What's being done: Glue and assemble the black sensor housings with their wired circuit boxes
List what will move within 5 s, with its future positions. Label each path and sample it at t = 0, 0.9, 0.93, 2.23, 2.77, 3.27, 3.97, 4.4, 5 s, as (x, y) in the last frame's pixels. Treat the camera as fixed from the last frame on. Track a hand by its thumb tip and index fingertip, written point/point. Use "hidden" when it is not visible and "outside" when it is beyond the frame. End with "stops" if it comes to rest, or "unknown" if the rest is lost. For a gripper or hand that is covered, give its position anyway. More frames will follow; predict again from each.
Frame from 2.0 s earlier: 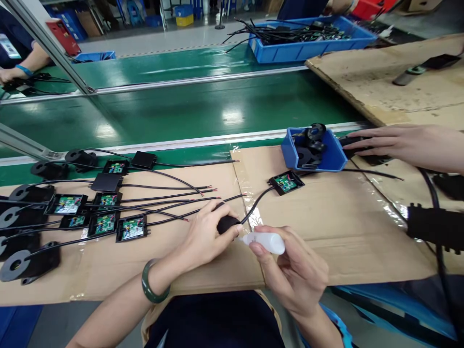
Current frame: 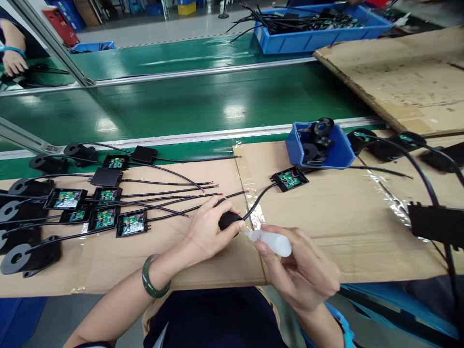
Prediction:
white glue bottle: (273, 242) (293, 247) (291, 249) (325, 256) (215, 137) (208, 137) stops
black sensor housing with wired circuit box: (230, 221) (240, 241) (240, 241) (233, 238) (213, 229) (215, 230) (219, 228) (223, 227) (220, 232)
left hand: (243, 223)/(239, 217) (247, 258)/(248, 231) (247, 259)/(249, 231) (248, 274)/(243, 232) (227, 249)/(216, 218) (218, 246)/(219, 217) (257, 176)/(258, 171) (326, 137)/(318, 139) (182, 226)/(188, 216)
right hand: (258, 237)/(264, 231) (281, 245)/(287, 232) (275, 246)/(282, 232) (314, 256)/(327, 234) (210, 138)/(213, 134) (216, 166)/(215, 163) (237, 220)/(239, 223) (236, 221)/(239, 220) (243, 220)/(239, 224)

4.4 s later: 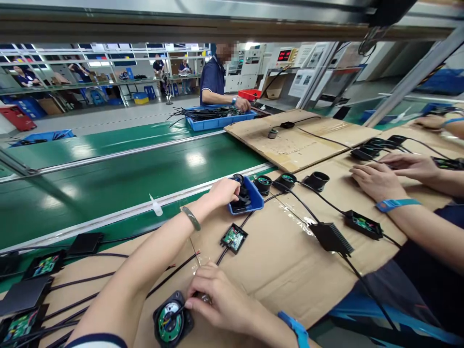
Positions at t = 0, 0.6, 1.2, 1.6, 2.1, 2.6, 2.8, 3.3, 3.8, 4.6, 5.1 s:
black sensor housing with wired circuit box: (172, 321) (169, 332) (170, 329) (169, 327) (173, 323) (168, 337) (163, 339) (162, 344) (161, 342) (164, 337) (167, 342)
black ring cover: hidden outside outside (165, 324) (172, 322) (168, 341) (164, 343) outside (162, 347) (166, 338) (168, 345)
left hand: (240, 195)/(236, 196) (122, 344)/(134, 320) outside/(151, 326) (178, 343)/(171, 316) (186, 341)/(174, 311) outside/(165, 332) outside/(166, 306) (164, 329)/(175, 302) (163, 347)/(174, 310) (162, 344)/(173, 301) (166, 343)/(172, 313)
right hand: (186, 305)/(189, 302) (190, 303)/(189, 308) (190, 302)/(189, 305) (191, 301)/(190, 304) (198, 317)/(192, 316) (180, 344)/(175, 306) (177, 344)/(169, 310) (172, 336)/(159, 327) (171, 337)/(161, 314) (172, 335)/(168, 302) (177, 335)/(168, 314)

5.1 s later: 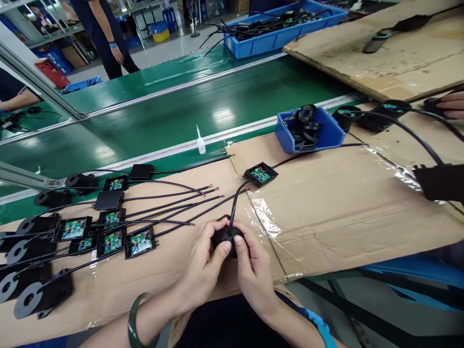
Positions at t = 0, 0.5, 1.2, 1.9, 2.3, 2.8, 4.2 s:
black sensor housing with wired circuit box: (228, 241) (227, 236) (237, 226) (238, 225) (236, 224) (238, 229) (242, 224)
black ring cover: (228, 243) (229, 238) (238, 228) (240, 228) (238, 227) (239, 231) (247, 226)
left hand: (228, 240)/(227, 224) (225, 236)/(224, 230) (237, 232)/(240, 216) (238, 228)/(240, 219) (240, 233)/(242, 221) (244, 238)/(242, 229) (253, 232)/(243, 217)
right hand: (237, 237)/(227, 222) (234, 236)/(227, 220) (242, 231)/(239, 210) (241, 234)/(239, 213) (249, 227)/(240, 214) (255, 229)/(255, 235) (255, 220)/(249, 213)

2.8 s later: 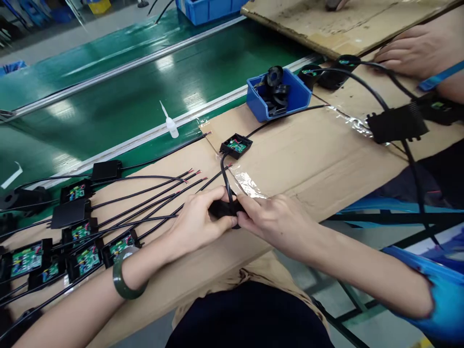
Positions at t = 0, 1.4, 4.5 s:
black sensor housing with wired circuit box: (226, 210) (229, 203) (201, 219)
black ring cover: (228, 212) (234, 204) (203, 219)
left hand: (234, 217)/(230, 209) (241, 209)/(229, 196) (220, 238)/(200, 230)
right hand: (243, 206)/(244, 212) (242, 196)/(234, 191) (207, 233)/(190, 230)

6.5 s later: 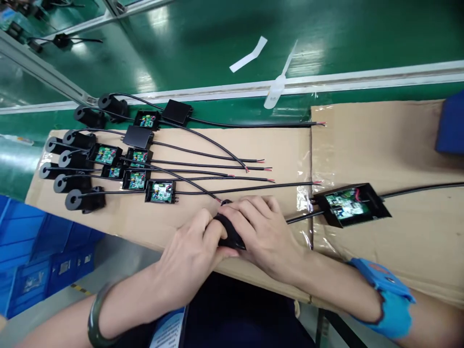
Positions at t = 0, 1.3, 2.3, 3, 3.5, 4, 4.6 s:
black sensor housing with wired circuit box: hidden hidden hidden (264, 214) (258, 226) (247, 205) (244, 211)

